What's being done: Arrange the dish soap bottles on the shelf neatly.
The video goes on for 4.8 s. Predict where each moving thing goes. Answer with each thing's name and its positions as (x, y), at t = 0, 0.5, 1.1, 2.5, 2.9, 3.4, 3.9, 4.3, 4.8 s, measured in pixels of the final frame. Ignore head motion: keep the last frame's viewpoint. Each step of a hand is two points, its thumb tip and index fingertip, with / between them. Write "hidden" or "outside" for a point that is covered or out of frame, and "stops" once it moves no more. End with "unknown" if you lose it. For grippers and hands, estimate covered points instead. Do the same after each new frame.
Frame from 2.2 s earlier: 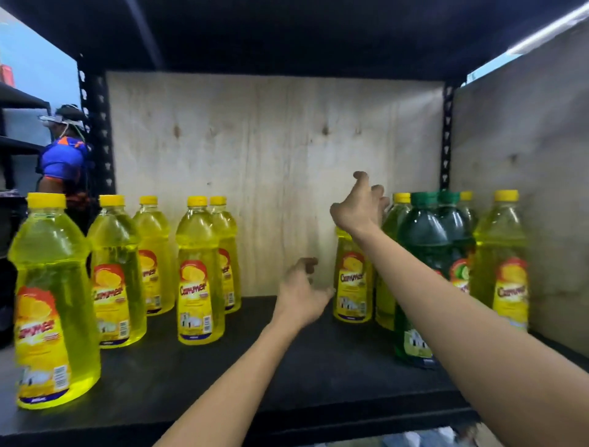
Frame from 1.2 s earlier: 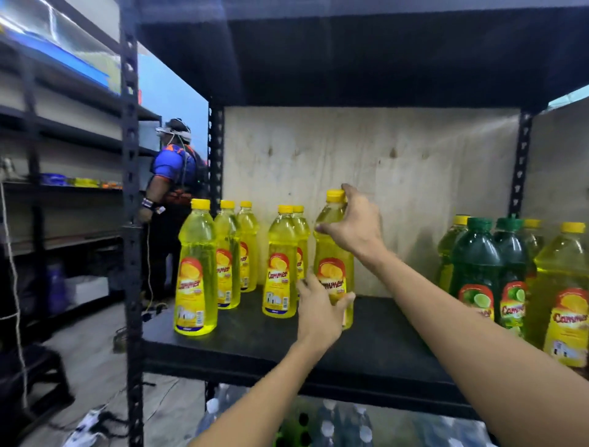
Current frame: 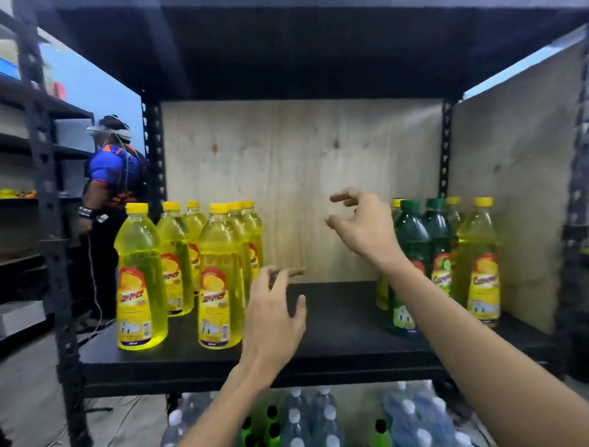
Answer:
green dish soap bottle: (411, 263) (416, 260) (339, 240) (319, 245) stops
green dish soap bottle: (440, 256) (440, 256) (440, 256) (440, 256) (444, 265) (379, 250) (302, 258) stops
left hand: (304, 297)/(301, 267) (445, 311)/(391, 277) (352, 283)/(318, 254) (428, 296)/(419, 275) (461, 309)/(414, 271) (405, 286)/(354, 260) (323, 288)/(287, 266) (318, 291)/(286, 268) (360, 260)/(369, 236)
right hand: (327, 219)/(332, 200) (388, 231)/(421, 203) (323, 221)/(349, 190) (424, 213)/(448, 195) (413, 235)/(440, 214) (354, 220)/(379, 199) (282, 219)/(306, 208) (283, 222)/(308, 209) (429, 195)/(427, 186)

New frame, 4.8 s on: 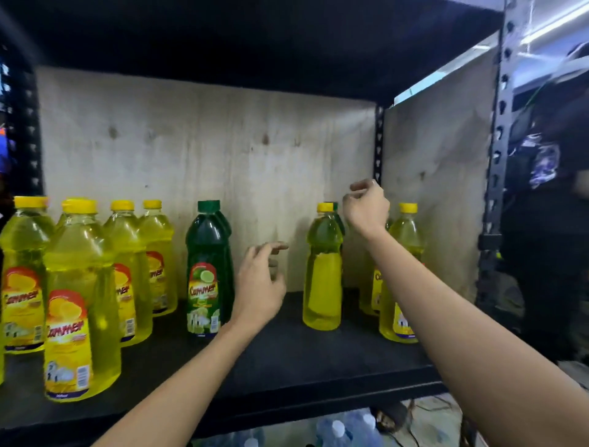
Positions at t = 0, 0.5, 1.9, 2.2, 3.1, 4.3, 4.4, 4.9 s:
green dish soap bottle: (339, 226) (345, 236) (291, 206) (313, 177) (329, 138) (210, 282) (209, 287) (201, 287)
yellow dish soap bottle: (323, 267) (323, 267) (321, 261) (321, 271) (305, 261) (297, 245) stops
left hand: (276, 272)/(287, 244) (312, 279)/(313, 266) (342, 256)/(296, 218) (346, 253)/(331, 240) (331, 227)/(307, 216) (225, 334)/(194, 297) (225, 339)/(195, 302) (211, 348)/(156, 289)
right hand: (352, 198)/(352, 189) (324, 223)/(324, 221) (296, 157)/(315, 155) (320, 132)/(339, 129) (342, 83)/(364, 82) (179, 218)/(210, 219) (178, 222)/(210, 224) (163, 228)/(210, 221)

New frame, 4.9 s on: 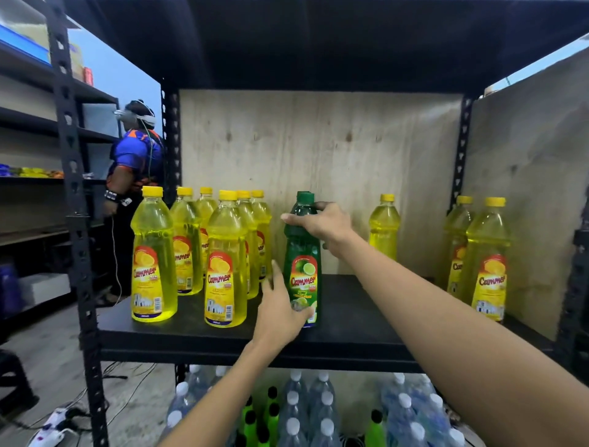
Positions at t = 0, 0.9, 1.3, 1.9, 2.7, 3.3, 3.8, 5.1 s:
yellow dish soap bottle: (384, 232) (382, 246) (376, 245) (366, 241) (364, 238) (364, 238) (364, 238) hidden
yellow dish soap bottle: (487, 261) (487, 261) (487, 261) (487, 261) (487, 261) (488, 261) (377, 253) (360, 248)
left hand: (313, 306)/(273, 258) (391, 273)/(367, 254) (385, 281)/(364, 257) (381, 274)/(347, 257) (401, 281)/(392, 258) (496, 299)/(462, 282) (390, 286)/(368, 269) (470, 289)/(439, 267)
right hand: (284, 213)/(311, 209) (367, 218)/(396, 205) (369, 219)/(384, 208) (358, 237)/(371, 217) (419, 214)/(415, 203) (468, 225)/(496, 218) (362, 216)/(381, 214) (445, 221)/(467, 209)

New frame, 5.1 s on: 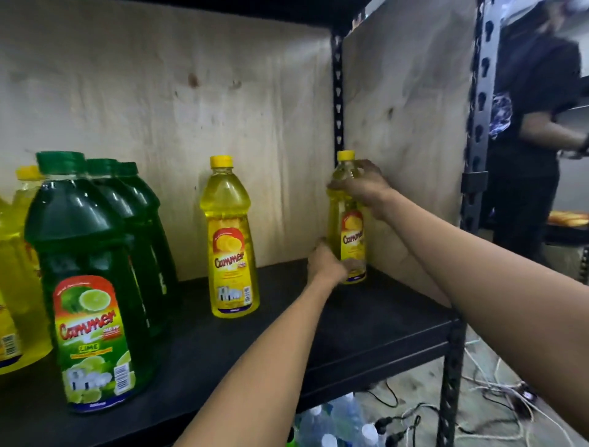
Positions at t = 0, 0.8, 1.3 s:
yellow dish soap bottle: (348, 219) (265, 247) (216, 274)
left hand: (363, 264)/(330, 242) (285, 314)/(261, 275) (252, 344)/(232, 296)
right hand: (327, 184)/(350, 166) (229, 174)/(267, 168) (180, 193)/(237, 174)

